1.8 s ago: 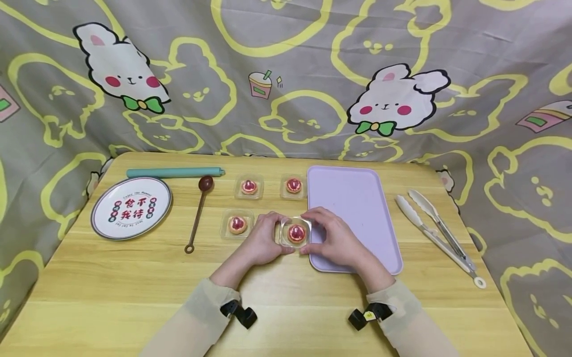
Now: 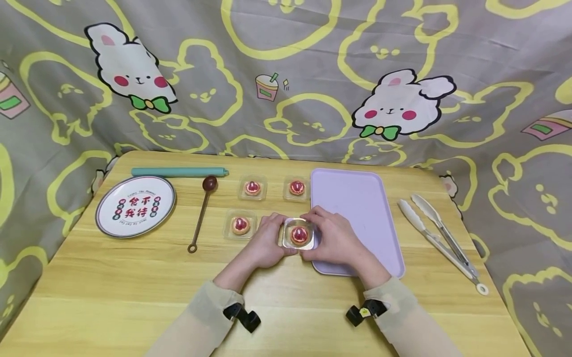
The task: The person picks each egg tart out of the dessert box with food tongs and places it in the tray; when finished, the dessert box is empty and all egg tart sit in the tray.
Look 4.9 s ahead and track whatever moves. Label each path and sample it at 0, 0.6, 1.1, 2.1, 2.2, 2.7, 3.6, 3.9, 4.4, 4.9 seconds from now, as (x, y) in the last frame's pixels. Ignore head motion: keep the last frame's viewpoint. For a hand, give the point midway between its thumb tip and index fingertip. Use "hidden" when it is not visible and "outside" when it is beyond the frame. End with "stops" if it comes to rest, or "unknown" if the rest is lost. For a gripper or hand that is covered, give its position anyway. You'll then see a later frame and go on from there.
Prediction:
left hand: (295, 239) (294, 240) (295, 241) (293, 236) (293, 235) (293, 226) (297, 224) (293, 223) (292, 224) (292, 228)
right hand: (301, 238) (302, 238) (301, 238) (303, 231) (304, 230) (311, 226) stops

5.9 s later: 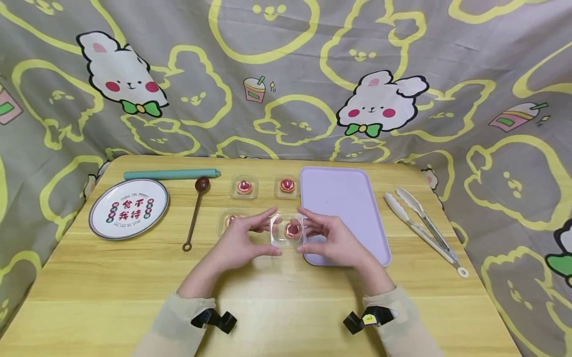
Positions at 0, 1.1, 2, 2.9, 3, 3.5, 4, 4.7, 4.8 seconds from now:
clear plastic dessert box lid: (288, 230) (284, 254) stops
left hand: (279, 231) (277, 257) (278, 253) (259, 241) (251, 235) (227, 223) (226, 219) (230, 225) (231, 227)
right hand: (298, 231) (290, 259) (293, 255) (303, 242) (302, 239) (280, 226) (248, 221) (239, 224) (238, 224)

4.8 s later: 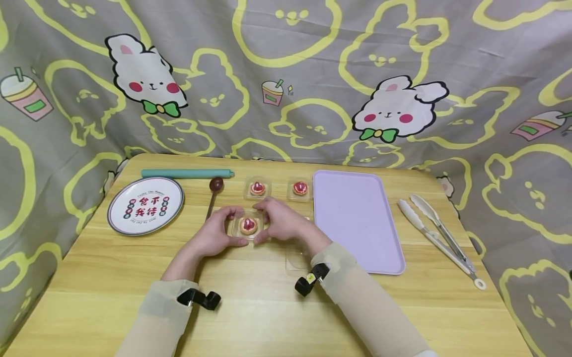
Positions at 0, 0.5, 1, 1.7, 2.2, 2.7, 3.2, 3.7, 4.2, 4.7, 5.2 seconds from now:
clear plastic dessert box lid: (248, 226) (248, 226) (248, 227) (248, 225) (246, 223) (260, 219) (275, 219) (281, 222) stops
left hand: (244, 227) (244, 230) (245, 230) (245, 229) (245, 229) (244, 228) (249, 220) (272, 222) stops
right hand: (252, 224) (251, 227) (252, 227) (249, 223) (247, 220) (262, 218) (278, 221) (286, 223) (294, 219) stops

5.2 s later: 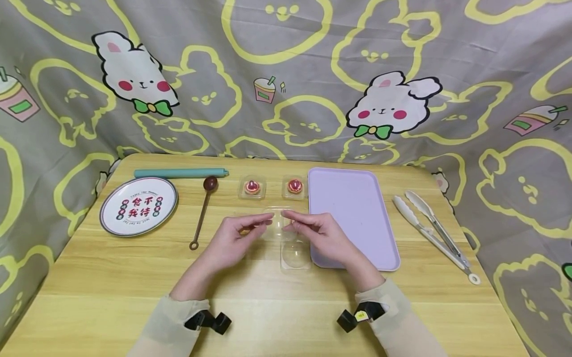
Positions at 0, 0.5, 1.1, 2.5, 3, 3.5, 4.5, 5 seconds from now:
clear plastic dessert box lid: (278, 222) (277, 225) (276, 231) (261, 252) (263, 253) stops
left hand: (269, 224) (271, 224) (268, 232) (249, 253) (252, 255) (252, 256) (268, 209) (282, 191)
right hand: (289, 221) (287, 224) (285, 231) (268, 257) (270, 257) (271, 259) (304, 214) (307, 190)

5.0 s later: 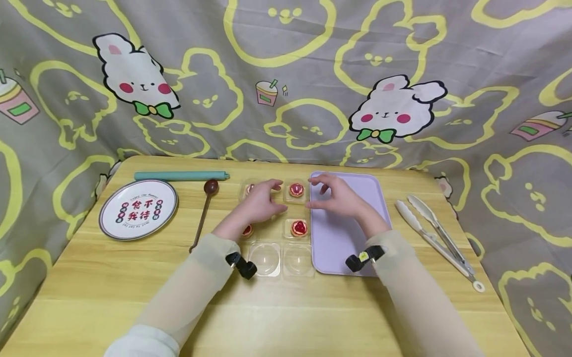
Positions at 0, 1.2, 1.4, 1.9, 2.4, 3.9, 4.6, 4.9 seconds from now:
clear plastic dessert box lid: (296, 190) (297, 190) (297, 190) (298, 191) (297, 191) (299, 196) (298, 213) (298, 212)
left hand: (284, 195) (292, 191) (292, 192) (293, 195) (293, 195) (288, 193) (290, 209) (288, 209)
right hand: (309, 193) (303, 190) (302, 191) (302, 192) (301, 192) (305, 195) (305, 213) (306, 213)

